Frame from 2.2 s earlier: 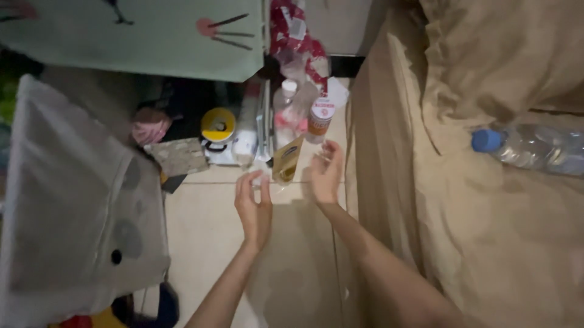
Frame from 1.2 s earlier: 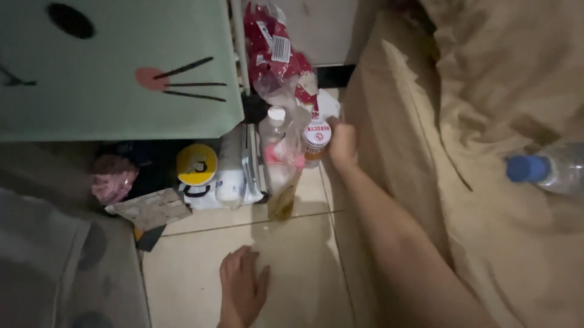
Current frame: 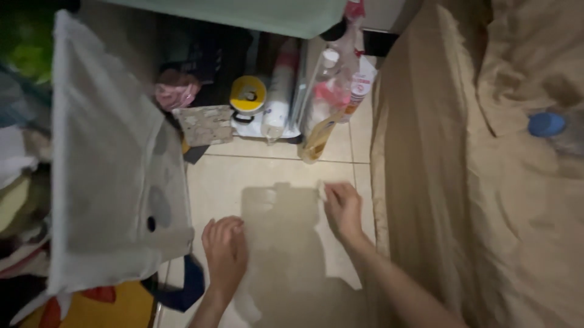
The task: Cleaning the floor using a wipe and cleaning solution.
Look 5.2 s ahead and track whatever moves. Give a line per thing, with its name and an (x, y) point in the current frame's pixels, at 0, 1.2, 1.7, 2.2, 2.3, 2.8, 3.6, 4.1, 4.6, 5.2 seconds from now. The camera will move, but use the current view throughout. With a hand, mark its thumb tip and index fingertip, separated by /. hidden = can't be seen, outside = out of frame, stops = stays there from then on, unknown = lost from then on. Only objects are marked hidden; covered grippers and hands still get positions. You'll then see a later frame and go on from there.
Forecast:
small white wipe: (321, 190) hidden (323, 209) hidden hidden hidden hidden hidden hidden hidden
left hand: (238, 229)/(240, 224) (165, 307)/(155, 307) (107, 313)/(87, 308) (138, 305)/(102, 307) (136, 311)/(99, 308) outside outside outside outside outside
right hand: (326, 191)/(325, 190) (236, 213)/(233, 214) (341, 214)/(336, 208) (350, 243)/(346, 252) (314, 307)/(308, 300) (338, 297)/(334, 291) (215, 297)/(212, 305) outside outside outside

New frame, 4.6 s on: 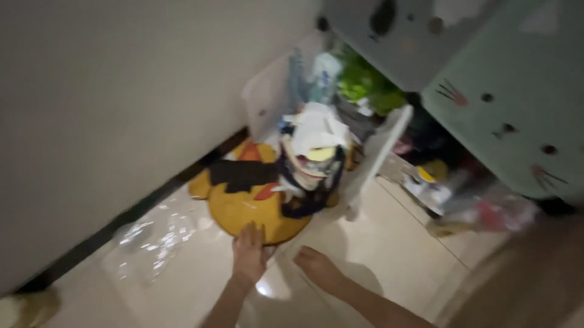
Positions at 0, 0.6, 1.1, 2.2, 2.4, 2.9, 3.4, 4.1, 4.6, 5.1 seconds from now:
left hand: (269, 251)/(260, 227) outside outside outside outside outside outside outside outside outside
right hand: (301, 269)/(298, 263) (328, 274)/(327, 271) (347, 308)/(345, 305) outside outside (324, 327)/(320, 327) outside outside outside outside

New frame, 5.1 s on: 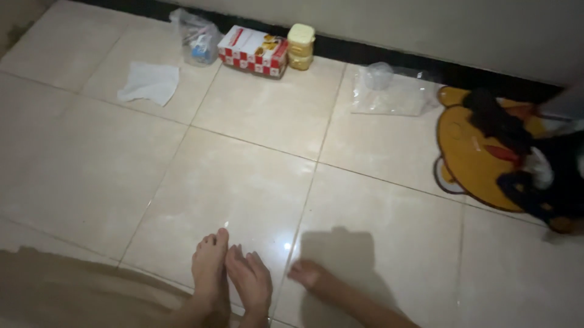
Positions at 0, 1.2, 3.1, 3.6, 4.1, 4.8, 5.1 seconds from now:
small white wipe: hidden hidden hidden (323, 74) (336, 79) (356, 85) (365, 88)
flat clear plastic bag: (392, 92) (392, 92) (392, 92) (392, 92) (392, 92) (392, 92) (406, 61)
left hand: (224, 252)/(223, 237) (227, 231)/(218, 239) unknown
right hand: (291, 277)/(290, 275) (362, 179)/(356, 173) (328, 84)/(327, 85) (323, 105)/(320, 87) (264, 161)/(256, 148) (332, 118)/(326, 116) (380, 96)/(367, 88)

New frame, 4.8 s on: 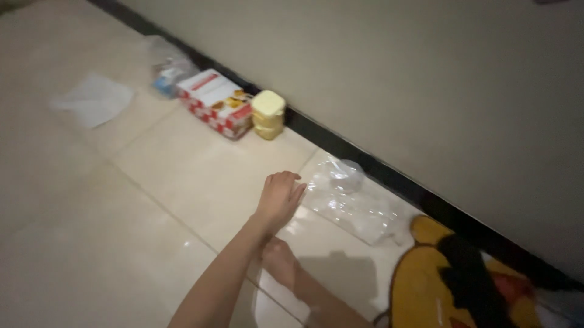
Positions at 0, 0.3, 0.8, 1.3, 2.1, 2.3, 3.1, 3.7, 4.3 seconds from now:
small white wipe: (289, 229) (296, 239) (391, 223) (348, 224) (264, 226) (285, 207) (227, 221) (182, 232) hidden
flat clear plastic bag: (354, 202) (359, 211) (325, 166) (318, 164) (437, 257) (476, 293) (387, 249) stops
left hand: (303, 188)/(299, 182) (315, 192)/(314, 183) (279, 168)/(279, 163) (266, 165)/(266, 159) (403, 277)/(410, 262) outside/(448, 311) (15, 285)/(34, 278) (37, 288)/(55, 285) (20, 306)/(33, 305)
right hand: (256, 252)/(252, 246) (311, 254)/(297, 240) (395, 232)/(395, 219) (280, 238)/(289, 217) (271, 232)/(266, 225) (283, 215)/(282, 204) (260, 189)/(271, 166) (186, 234)/(186, 229) (260, 164)/(261, 167)

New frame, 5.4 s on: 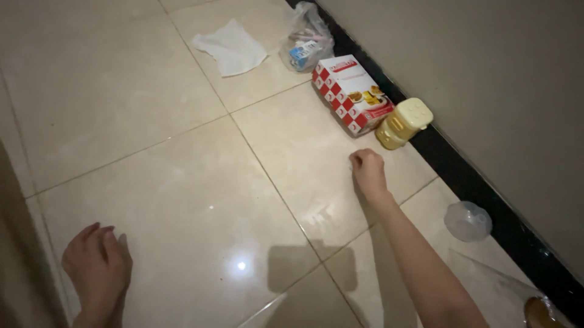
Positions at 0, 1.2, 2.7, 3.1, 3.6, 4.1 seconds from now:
small white wipe: (351, 163) (245, 229) (209, 145) (193, 167) (170, 198) (85, 272)
left hand: (110, 237)/(110, 235) (96, 248)/(92, 240) (112, 246)/(81, 229) (104, 243)/(70, 228) (127, 246)/(97, 237) outside
right hand: (353, 158)/(352, 157) (247, 234)/(243, 233) (219, 149)/(208, 145) (172, 255)/(182, 256) (173, 198)/(174, 200) (103, 307)/(89, 273)

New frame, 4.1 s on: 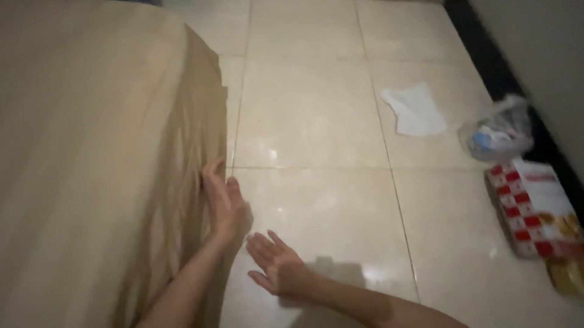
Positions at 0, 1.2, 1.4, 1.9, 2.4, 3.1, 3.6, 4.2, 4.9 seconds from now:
small white wipe: (249, 238) hidden hidden (251, 150) hidden hidden (448, 258) (428, 259) (403, 259)
left hand: (235, 179)/(222, 161) (203, 238)/(196, 222) (201, 240)/(194, 221) (218, 222)/(213, 206) (228, 220)/(227, 206) (228, 213)/(225, 201) (268, 218)/(268, 206) (242, 219)/(240, 206) (244, 213)/(247, 206)
right hand: (250, 269)/(251, 240) (217, 228)/(214, 222) (215, 175)/(214, 159) (253, 156)/(254, 156) (334, 249)/(324, 237) (327, 173)/(325, 166) (442, 266)/(446, 260) (309, 200)/(308, 192) (402, 259)/(400, 258)

